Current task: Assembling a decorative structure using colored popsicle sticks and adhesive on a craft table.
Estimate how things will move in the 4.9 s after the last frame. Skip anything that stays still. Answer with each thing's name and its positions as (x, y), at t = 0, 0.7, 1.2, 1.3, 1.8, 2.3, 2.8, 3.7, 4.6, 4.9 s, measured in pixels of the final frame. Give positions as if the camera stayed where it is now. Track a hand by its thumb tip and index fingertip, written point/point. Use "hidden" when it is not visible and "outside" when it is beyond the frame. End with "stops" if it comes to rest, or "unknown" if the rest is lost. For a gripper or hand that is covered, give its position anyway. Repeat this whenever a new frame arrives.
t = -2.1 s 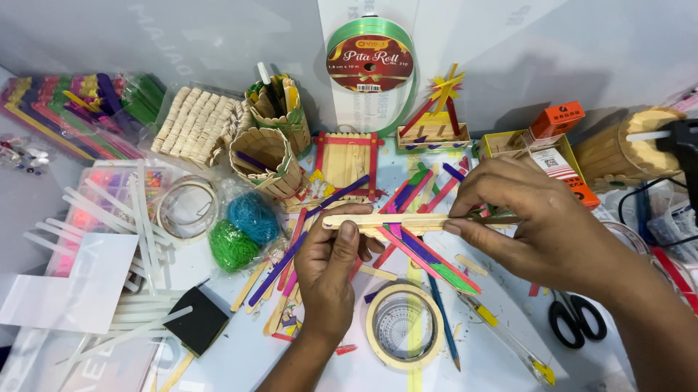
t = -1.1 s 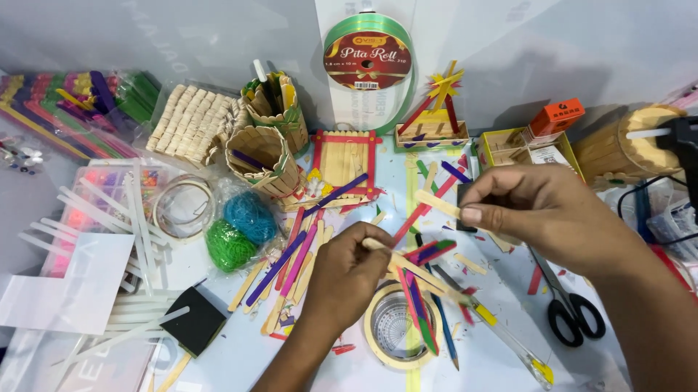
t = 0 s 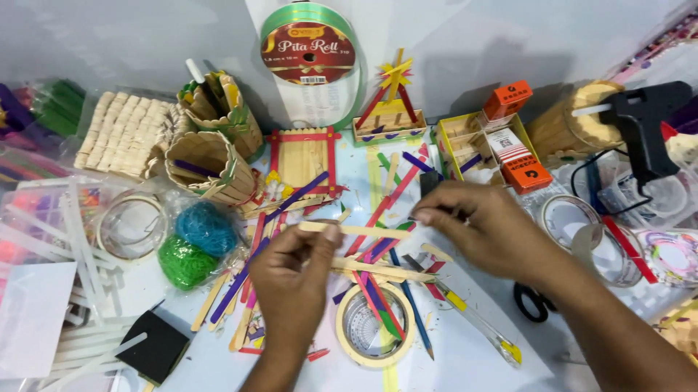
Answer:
colorful popsicle stick airplane: (373, 272) (373, 272) (377, 276) (378, 276) (382, 272) (392, 273) (385, 269) (387, 270) (383, 252) (383, 244)
long plain popsicle stick: (354, 230) (329, 224) stops
short plain popsicle stick piece: (436, 252) (435, 255) (424, 254) (419, 257) (428, 234) (396, 261) (383, 258) (381, 261) (383, 245) (386, 237)
left hand: (334, 229)/(338, 233) (327, 224)/(301, 188) (343, 271)/(354, 260) (345, 273)/(352, 265) (354, 271)/(360, 262) (362, 263)/(365, 254) (358, 255)/(363, 249) (354, 251)/(361, 247) (356, 235)/(347, 209) (373, 248)/(359, 218)
right hand: (420, 221)/(412, 220) (446, 258)/(452, 263) (440, 256)/(435, 257) (436, 259)/(430, 262) (445, 244)/(437, 233) (415, 261)/(410, 262) (405, 262)/(405, 264) (402, 269)/(411, 270) (402, 258)/(409, 256) (404, 250)/(408, 249)

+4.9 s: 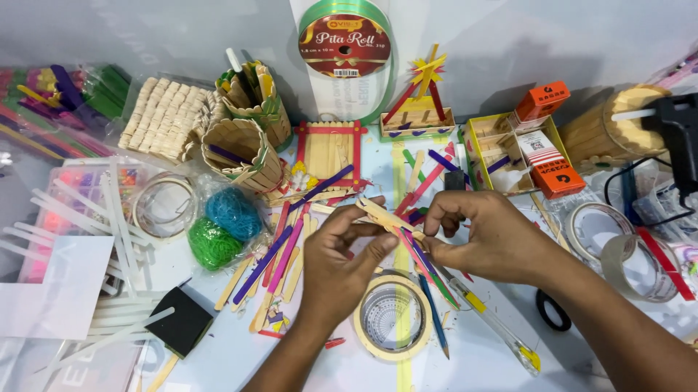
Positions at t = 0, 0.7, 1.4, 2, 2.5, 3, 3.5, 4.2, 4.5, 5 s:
colorful popsicle stick airplane: (407, 236) (408, 240) (413, 239) (400, 226) (396, 226) (383, 218) (372, 210) (387, 235) (380, 257) (361, 264)
short plain popsicle stick piece: (410, 230) (418, 238) (458, 204) (456, 197) (424, 229) (437, 222) (455, 271) (453, 290) (453, 298) (452, 311)
left hand: (397, 239)/(384, 209) (396, 234)/(396, 235) (391, 235)/(386, 241) (372, 225)/(373, 227) (371, 224)/(376, 212) (355, 219)/(353, 230) (339, 213)/(343, 206) (354, 212)/(359, 233) (355, 217)/(373, 218) (337, 206)/(384, 208)
right hand: (427, 245)/(431, 244) (428, 248)/(430, 249) (453, 214)/(444, 207) (468, 214)/(454, 198) (437, 236)/(433, 232) (459, 228)/(450, 226) (472, 273)/(468, 273) (445, 325)/(423, 255) (429, 384)/(400, 292) (456, 300)/(435, 271)

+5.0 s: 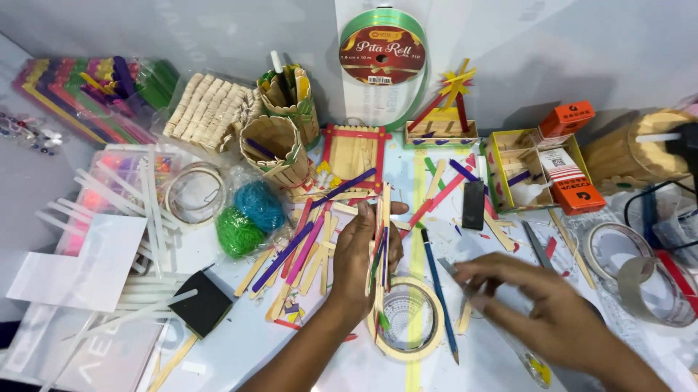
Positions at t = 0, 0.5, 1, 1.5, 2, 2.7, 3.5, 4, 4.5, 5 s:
colorful popsicle stick airplane: (383, 261) (388, 270) (390, 271) (390, 268) (400, 275) (409, 282) stops
small black sandpaper block: (472, 205) (472, 205) (462, 195) (460, 193) (436, 265) (448, 280) (450, 302) (455, 290) (456, 305) (451, 317)
left hand: (364, 204)/(407, 210) (380, 208)/(421, 224) (381, 210)/(424, 227) (381, 209)/(423, 229) (392, 216)/(431, 232) (399, 218)/(438, 240) (405, 222)/(441, 244) stops
right hand: (474, 303)/(454, 273) (509, 234)/(505, 217) (459, 212)/(478, 209) (461, 219)/(471, 223) (462, 273)/(440, 256) (441, 287)/(422, 276) (436, 308)/(430, 293) (440, 296)/(429, 281) (428, 309)/(439, 318) (430, 321)/(428, 304)

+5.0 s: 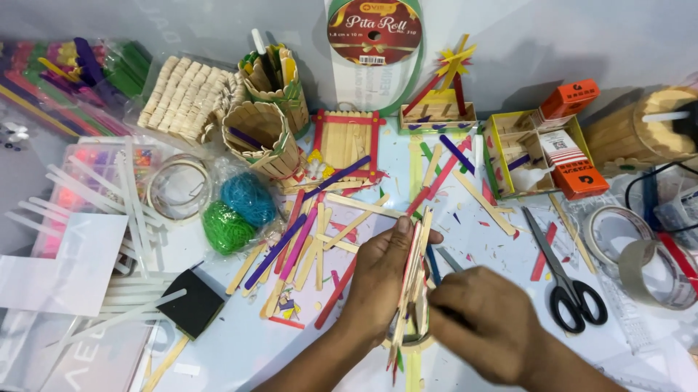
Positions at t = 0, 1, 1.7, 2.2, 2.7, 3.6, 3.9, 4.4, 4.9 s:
colorful popsicle stick airplane: (410, 283) (410, 284) (406, 282) (406, 276) (403, 279) (406, 297) (408, 293) (409, 298) (413, 305)
small black sandpaper block: (454, 316) (451, 315) (474, 307) (451, 310) (464, 296) (481, 261) (465, 280) (477, 279) (489, 269)
left hand: (404, 216)/(441, 241) (405, 215)/(441, 241) (400, 215)/(438, 236) (395, 211)/(435, 233) (397, 213)/(438, 235) (428, 239)/(459, 239) (431, 238)/(451, 248) (431, 247)/(458, 250) (435, 249)/(464, 253)
right hand: (431, 319)/(429, 301) (437, 318)/(427, 300) (441, 325)/(442, 304) (420, 297)/(440, 313) (440, 300)/(428, 276) (443, 241)/(452, 266) (444, 289)/(438, 263) (440, 267)/(452, 259) (468, 279)/(464, 253)

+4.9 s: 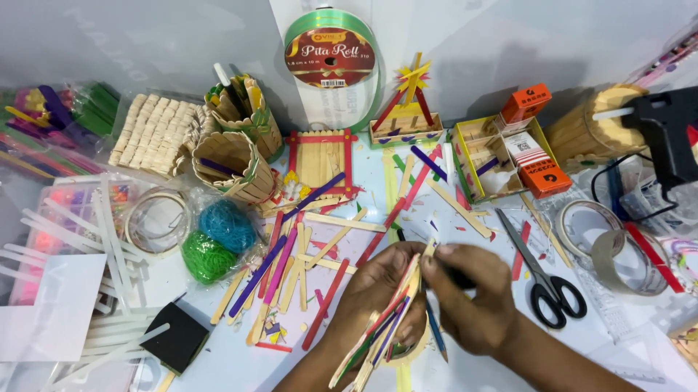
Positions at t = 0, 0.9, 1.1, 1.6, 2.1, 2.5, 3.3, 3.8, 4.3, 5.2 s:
colorful popsicle stick airplane: (389, 316) (394, 314) (407, 306) (423, 283) (419, 272) (415, 275) (415, 275) (417, 276) (418, 276) (423, 279)
small black sandpaper block: (455, 273) (465, 245) (472, 236) (485, 222) (475, 220) (470, 243) (461, 249) (462, 250) (469, 247) (505, 203)
left hand: (405, 258)/(434, 259) (420, 275)/(444, 267) (411, 258)/(443, 255) (429, 290)/(391, 297) (418, 279)/(416, 290) (412, 281)/(417, 284) (414, 281)/(423, 271) (418, 282)/(403, 288) (418, 282)/(422, 278) (425, 287)/(414, 282)
right hand: (436, 286)/(430, 261) (446, 261)/(439, 225) (452, 254)/(444, 228) (459, 229)/(459, 225) (473, 225)/(459, 202) (439, 245)/(435, 229) (447, 258)/(434, 241) (437, 258)/(435, 242) (433, 248)/(436, 238) (499, 211)/(496, 172)

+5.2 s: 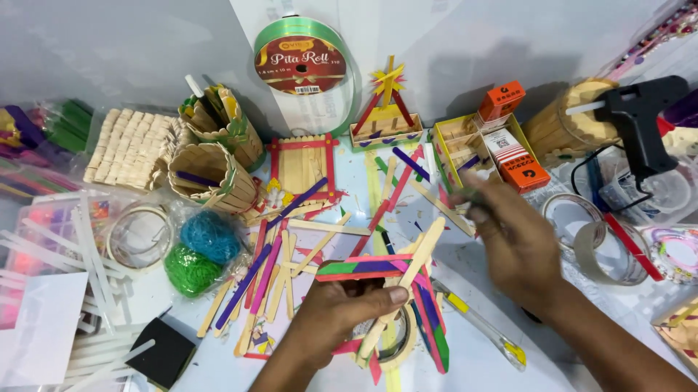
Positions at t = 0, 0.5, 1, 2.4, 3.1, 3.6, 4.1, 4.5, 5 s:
small black sandpaper block: (480, 204) (476, 255) (465, 268) (476, 257) (466, 265) (502, 234) (474, 247) (481, 241) (479, 243)
left hand: (405, 292)/(395, 287) (407, 291)/(408, 279) (409, 294)/(409, 280) (408, 304)/(385, 308) (411, 302)/(403, 299) (404, 296)/(396, 299) (401, 297)/(390, 302) (401, 299)/(409, 287) (401, 302)/(408, 291)
right hand: (474, 211)/(469, 173) (456, 266)/(448, 257) (439, 276)/(443, 268) (449, 263)/(450, 254) (442, 277)/(445, 263) (483, 239)/(489, 228) (452, 250)/(457, 244) (460, 240)/(470, 236) (458, 241)/(471, 236)

